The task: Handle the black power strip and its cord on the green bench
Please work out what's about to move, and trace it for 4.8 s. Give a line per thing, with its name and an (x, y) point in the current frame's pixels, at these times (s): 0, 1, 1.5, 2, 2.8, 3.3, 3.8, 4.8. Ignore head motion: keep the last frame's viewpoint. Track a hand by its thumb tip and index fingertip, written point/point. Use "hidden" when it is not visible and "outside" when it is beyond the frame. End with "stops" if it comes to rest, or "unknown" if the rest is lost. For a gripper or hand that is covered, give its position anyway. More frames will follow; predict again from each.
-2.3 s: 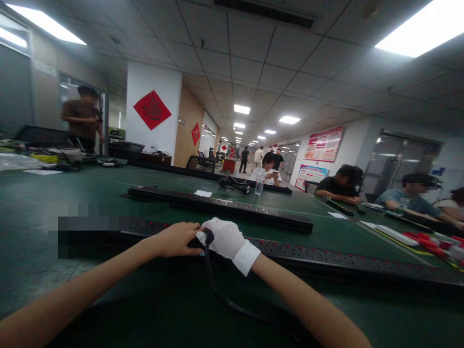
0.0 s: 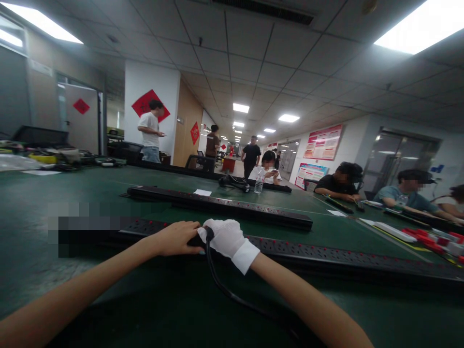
black plug with cord: (209, 233) (208, 232) (212, 230) (231, 222) (222, 234) (226, 232) stops
left hand: (201, 250)/(201, 238) (202, 250)/(203, 238) (202, 250)/(206, 234) (202, 250)/(213, 227) (211, 256)/(215, 234) stops
right hand: (202, 229)/(210, 229) (201, 229)/(211, 230) (205, 226)/(214, 229) (226, 215)/(229, 225) (216, 228)/(225, 228) (218, 229)/(221, 227) stops

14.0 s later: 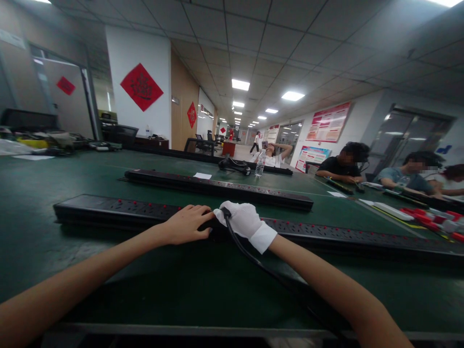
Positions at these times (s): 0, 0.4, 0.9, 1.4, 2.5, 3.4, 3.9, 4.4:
black plug with cord: (225, 213) (226, 213) (226, 213) (224, 214) (204, 210) (224, 208) (220, 217) (220, 218)
left hand: (211, 230)/(217, 216) (210, 232)/(217, 216) (210, 232)/(217, 217) (210, 232)/(217, 218) (204, 230)/(204, 221) (212, 232)/(215, 211) (214, 232)/(215, 216) (212, 232)/(213, 217)
right hand: (218, 213)/(226, 209) (217, 213)/(226, 209) (217, 213)/(225, 209) (215, 213)/(224, 210) (198, 210)/(205, 209) (215, 205)/(218, 203) (214, 213)/(216, 204) (215, 213)/(219, 210)

